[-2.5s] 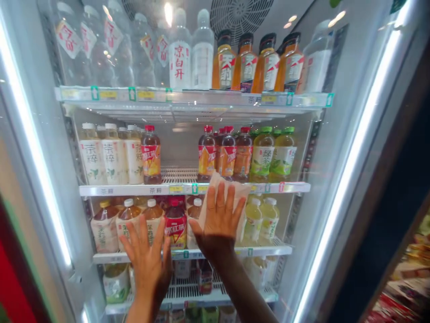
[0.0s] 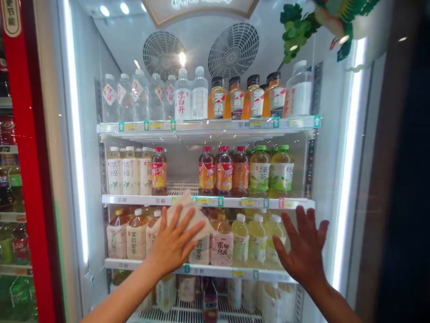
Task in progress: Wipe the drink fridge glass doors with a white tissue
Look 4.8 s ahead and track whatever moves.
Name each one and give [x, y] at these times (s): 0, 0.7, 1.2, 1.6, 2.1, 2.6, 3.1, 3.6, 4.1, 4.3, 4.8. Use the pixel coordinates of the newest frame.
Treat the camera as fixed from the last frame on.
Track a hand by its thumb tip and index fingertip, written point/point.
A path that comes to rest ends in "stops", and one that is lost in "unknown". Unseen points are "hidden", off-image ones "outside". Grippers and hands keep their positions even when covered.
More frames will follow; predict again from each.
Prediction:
white tissue: [188, 220] [220, 178] [234, 202] [202, 263] [162, 273] [111, 262] [102, 254] [126, 259] [173, 250] [188, 279] [248, 277]
left hand: [194, 240]/[202, 222] [233, 208]/[250, 189] [245, 233]/[262, 213] [217, 281]/[228, 263] [178, 273]/[176, 255] [129, 266]/[125, 250] [123, 264]/[112, 245] [147, 274]/[140, 250] [189, 271]/[194, 253] [203, 295]/[214, 281] [257, 295]/[278, 288]
right hand: [274, 235]/[285, 215] [287, 237]/[309, 224] [282, 237]/[301, 221] [267, 237]/[281, 218] [196, 251]/[201, 235] [196, 249]/[197, 235] [194, 248]/[194, 234] [195, 248]/[195, 234] [208, 263]/[216, 247] [246, 272]/[258, 255] [299, 264]/[326, 252]

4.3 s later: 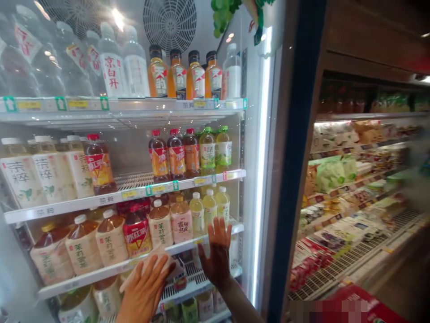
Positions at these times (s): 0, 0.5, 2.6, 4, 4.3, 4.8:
white tissue: [149, 271] [202, 246] [46, 253] [60, 231] [82, 256] [147, 217]
left hand: [167, 277]/[174, 261] [210, 256]/[224, 244] [86, 255]/[69, 237] [89, 249]/[79, 229] [110, 265]/[106, 246] [165, 235]/[169, 215]
right hand: [201, 242]/[207, 226] [237, 220]/[251, 206] [151, 237]/[154, 218] [152, 236]/[148, 220] [152, 236]/[149, 220] [191, 221]/[197, 207]

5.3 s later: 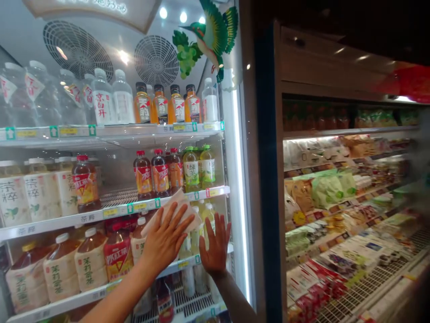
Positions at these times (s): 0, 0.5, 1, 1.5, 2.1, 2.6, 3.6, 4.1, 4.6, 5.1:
white tissue: [173, 216] [191, 206] [170, 254] [130, 309] [47, 314] outside outside [132, 266] [198, 224] [197, 148]
left hand: [186, 239]/[192, 219] [203, 229]/[213, 211] [180, 272]/[189, 252] [146, 317]/[155, 298] outside/[81, 310] outside/[18, 313] [46, 313]/[53, 293] [145, 285]/[152, 266] [147, 262]/[156, 241] [45, 214]/[36, 188]
right hand: [204, 236]/[207, 220] [207, 237]/[218, 222] [206, 239]/[216, 223] [186, 267]/[190, 250] [142, 291]/[145, 275] [120, 302]/[121, 285] [118, 305]/[119, 285] [149, 310]/[152, 284] [190, 231]/[200, 212] [173, 160]/[184, 138]

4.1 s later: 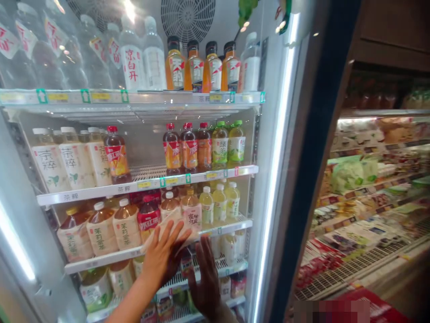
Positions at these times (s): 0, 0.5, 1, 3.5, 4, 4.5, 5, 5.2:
white tissue: [172, 232] [240, 198] [252, 116] hidden hidden hidden hidden hidden
left hand: [184, 248]/[192, 233] [194, 229]/[209, 210] [95, 180]/[89, 152] unknown
right hand: [194, 267]/[198, 248] [230, 204]/[243, 186] [221, 129]/[233, 105] unknown

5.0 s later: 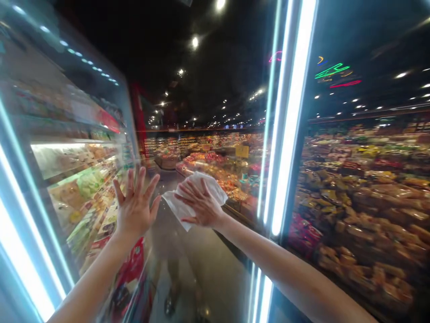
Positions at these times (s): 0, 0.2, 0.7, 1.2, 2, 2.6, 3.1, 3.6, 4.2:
white tissue: [195, 198] [243, 154] [221, 149] [181, 150] [131, 150] [95, 180] [106, 153] [200, 118] [237, 143]
left hand: [157, 197]/[158, 176] [161, 194]/[162, 173] [158, 194]/[160, 175] [125, 192]/[122, 171] [92, 194]/[80, 174] [61, 196]/[31, 176] [76, 189]/[47, 167] [138, 168]/[125, 142] [205, 153]/[204, 125]
right hand: [186, 210]/[181, 184] [215, 164]/[225, 139] [195, 173]/[198, 140] [154, 182]/[154, 147] [110, 188]/[101, 152] [79, 190]/[54, 179] [94, 161]/[75, 144] [173, 125]/[174, 99] [227, 141]/[233, 115]

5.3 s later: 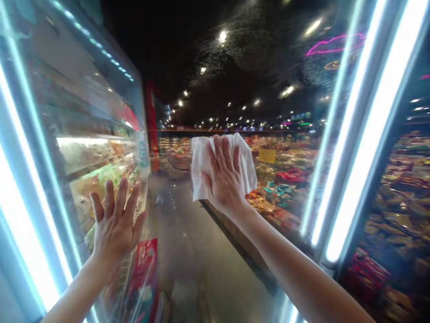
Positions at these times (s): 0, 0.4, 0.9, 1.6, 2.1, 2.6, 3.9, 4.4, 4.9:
white tissue: [222, 166] [156, 195] [121, 207] [144, 234] [207, 239] [240, 255] [313, 215] [314, 215] [295, 213]
left hand: [144, 212]/[138, 189] [116, 223]/[102, 202] [101, 235]/[78, 217] [114, 239]/[98, 222] [166, 257]/[166, 240] [204, 265]/[204, 246] unknown
right hand: [196, 184]/[197, 156] [139, 214]/[128, 192] [105, 222]/[101, 198] [131, 236]/[131, 217] [193, 247]/[196, 228] [226, 262]/[228, 244] [298, 219]/[318, 203] [291, 212]/[312, 195] [275, 210]/[292, 190]

